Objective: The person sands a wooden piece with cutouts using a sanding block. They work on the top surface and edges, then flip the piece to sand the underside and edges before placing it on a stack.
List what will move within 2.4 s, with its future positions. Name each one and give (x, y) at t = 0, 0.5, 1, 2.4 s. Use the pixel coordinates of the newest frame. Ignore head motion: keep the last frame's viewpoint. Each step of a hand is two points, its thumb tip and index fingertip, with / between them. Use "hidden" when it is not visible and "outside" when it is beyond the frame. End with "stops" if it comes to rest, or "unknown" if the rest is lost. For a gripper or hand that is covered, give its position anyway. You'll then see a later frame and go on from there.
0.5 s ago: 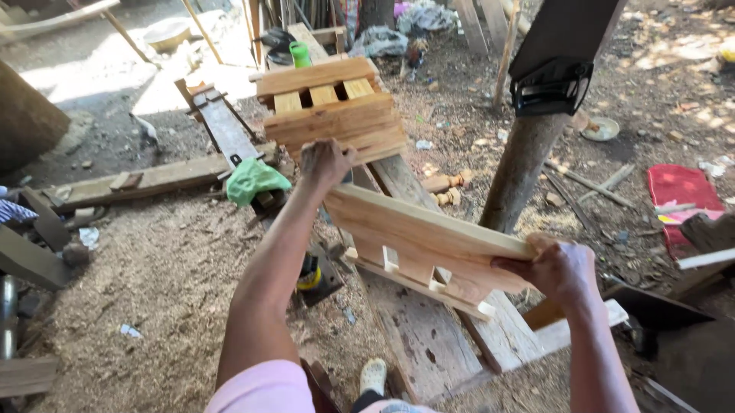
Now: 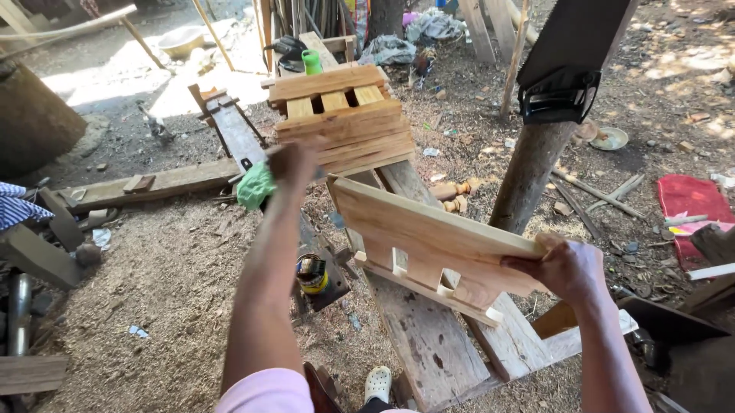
sanding block: (285, 161) (333, 153) (368, 174) (432, 216)
left hand: (318, 132)/(324, 145) (339, 118)/(339, 140) (389, 139)/(374, 158) (438, 219)/(441, 201)
right hand: (505, 264)/(535, 253) (503, 258)/(532, 242) (503, 254)/(529, 237) (507, 257)/(538, 246)

